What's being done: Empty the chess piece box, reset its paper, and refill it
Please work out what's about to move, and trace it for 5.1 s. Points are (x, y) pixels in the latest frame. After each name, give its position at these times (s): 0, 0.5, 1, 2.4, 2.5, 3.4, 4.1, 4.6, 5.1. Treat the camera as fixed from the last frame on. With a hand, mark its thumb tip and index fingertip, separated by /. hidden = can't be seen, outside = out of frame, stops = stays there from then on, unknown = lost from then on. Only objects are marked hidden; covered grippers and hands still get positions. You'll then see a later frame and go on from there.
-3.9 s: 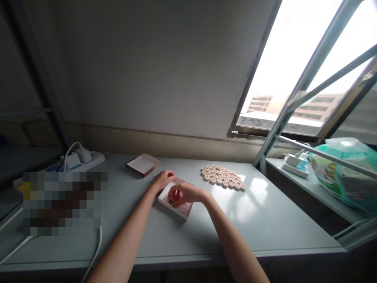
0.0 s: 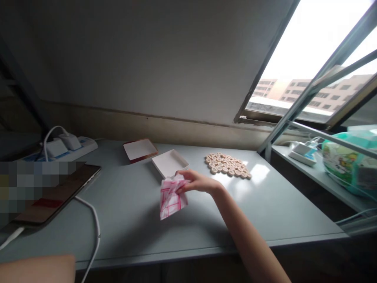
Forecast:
white chess box tray: (170, 164) (170, 164) (170, 164) (183, 182) (182, 176) (182, 174) (187, 180) (187, 186) (189, 184)
folded red-lined paper chessboard: (173, 197) (171, 162) (175, 176) (181, 179) (181, 174) (187, 184) stops
round wooden chess piece: hidden hidden hidden hidden hidden hidden (201, 163) (178, 169) (176, 167)
right hand: (178, 191)/(176, 185) (177, 163)/(177, 160) (183, 172)/(178, 164) (186, 173)/(182, 166) (186, 173)/(182, 165) (210, 162)/(209, 159) (200, 168)/(202, 165) (186, 171)/(184, 167) (214, 165)/(214, 161)

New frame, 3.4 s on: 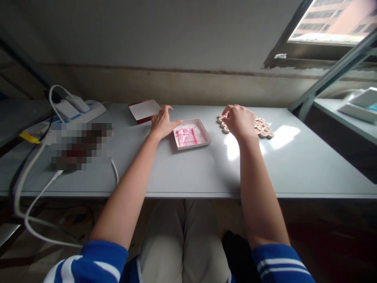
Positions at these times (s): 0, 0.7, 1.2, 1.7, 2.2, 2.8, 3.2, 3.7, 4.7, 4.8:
white chess box tray: (191, 134) (197, 140) (197, 146) (199, 144) (199, 143) (198, 144) (197, 143) stops
round wooden chess piece: hidden (217, 126) (195, 129) (185, 124) stops
round wooden chess piece: hidden hidden hidden hidden (226, 111) (202, 128) (194, 123) stops
round wooden chess piece: hidden hidden hidden hidden hidden hidden hidden (224, 124) (206, 121) (203, 122)
left hand: (182, 123)/(175, 112) (192, 135)/(191, 128) (190, 125)/(194, 127) (195, 130)/(195, 127) (193, 128)/(194, 127) (192, 126)/(192, 126) (193, 126)/(192, 125) (196, 132)/(193, 127) (195, 130)/(196, 125) (196, 129)/(196, 124)
right hand: (224, 120)/(223, 117) (212, 127)/(214, 125) (195, 130)/(193, 127) (229, 125)/(229, 121) (216, 114)/(218, 114) (200, 131)/(197, 129) (224, 115)/(223, 110) (221, 124)/(221, 122) (204, 132)/(201, 126) (202, 132)/(201, 123)

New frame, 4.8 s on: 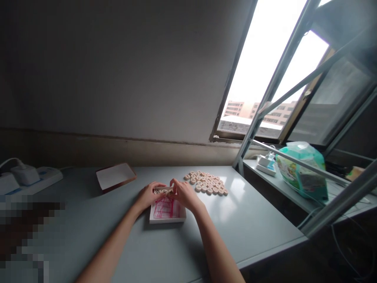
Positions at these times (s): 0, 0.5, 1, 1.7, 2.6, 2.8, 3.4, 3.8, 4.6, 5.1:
white chess box tray: (168, 207) (168, 208) (164, 203) (161, 196) (163, 197) (163, 197) (164, 199) (168, 205) (168, 202) (163, 198)
round wooden chess piece: hidden hidden hidden (181, 182) (172, 186) stops
round wooden chess piece: hidden hidden hidden hidden hidden hidden (187, 187) (158, 197) stops
left hand: (166, 193)/(166, 187) (164, 189)/(165, 187) (155, 186)/(159, 183) (148, 184)/(150, 183) (150, 184)/(151, 184) (150, 184)/(152, 184) (153, 182)/(153, 182) (160, 184)/(159, 187) (159, 186)/(160, 189) (153, 183)/(154, 184)
right hand: (172, 196)/(170, 186) (170, 195)/(170, 195) (187, 182)/(189, 176) (180, 181)/(180, 178) (192, 178)/(191, 177) (195, 182)/(196, 183) (188, 183)/(187, 182) (160, 201)/(156, 194) (196, 181)/(195, 173) (189, 181)/(186, 182)

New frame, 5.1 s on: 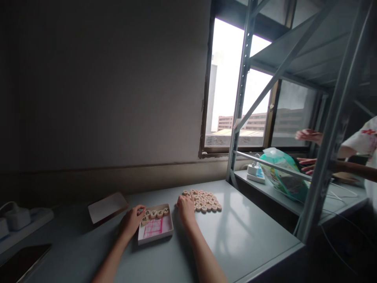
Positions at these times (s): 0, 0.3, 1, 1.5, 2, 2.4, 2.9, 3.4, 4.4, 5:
round wooden chess piece: (177, 206) (157, 211) (150, 218) hidden hidden hidden hidden (150, 218) stops
round wooden chess piece: hidden hidden hidden hidden hidden (177, 203) (161, 209) (158, 215) stops
left hand: (145, 209)/(146, 210) (141, 209)/(143, 207) (149, 213)/(146, 207) (151, 214)/(149, 207) (159, 223)/(160, 208) (156, 223)/(158, 211) (157, 219)/(157, 206) (146, 213)/(147, 204) stops
right hand: (180, 201)/(177, 203) (158, 212)/(156, 208) (153, 217)/(155, 217) (175, 201)/(177, 202) (179, 200)/(177, 199) (178, 200)/(177, 203) (161, 211)/(160, 206) (160, 215)/(162, 215) (160, 212)/(160, 210) (183, 199)/(185, 197)

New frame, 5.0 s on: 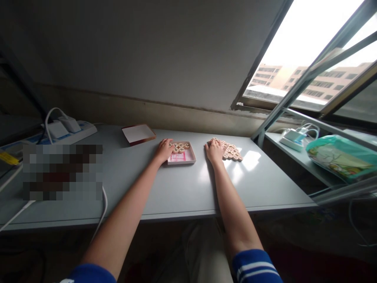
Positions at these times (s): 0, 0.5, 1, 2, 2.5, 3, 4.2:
round wooden chess piece: hidden hidden hidden hidden (199, 146) hidden (172, 153)
left hand: (172, 145)/(173, 140) (184, 149)/(180, 139) (184, 150)/(181, 141) (166, 139)/(169, 139) (168, 142)/(171, 141) stops
right hand: (207, 143)/(209, 142) (189, 149)/(189, 147) (188, 148)/(190, 149) (208, 144)/(207, 141) (198, 143)/(199, 144) (210, 143)/(210, 144) (171, 156)/(170, 151)

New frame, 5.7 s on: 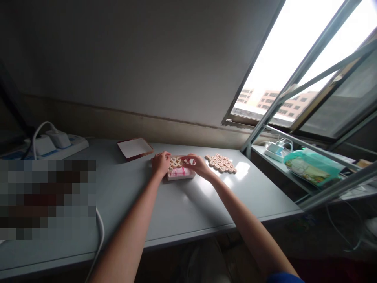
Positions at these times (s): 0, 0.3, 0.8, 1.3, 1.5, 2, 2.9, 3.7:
round wooden chess piece: (183, 163) (174, 173) stops
right hand: (182, 164)/(180, 160) (180, 164)/(180, 164) (173, 171)/(174, 170) (180, 166)/(181, 170) (180, 166)/(182, 168) (178, 168)/(182, 176) (189, 161)/(184, 162) (210, 165)/(208, 154)

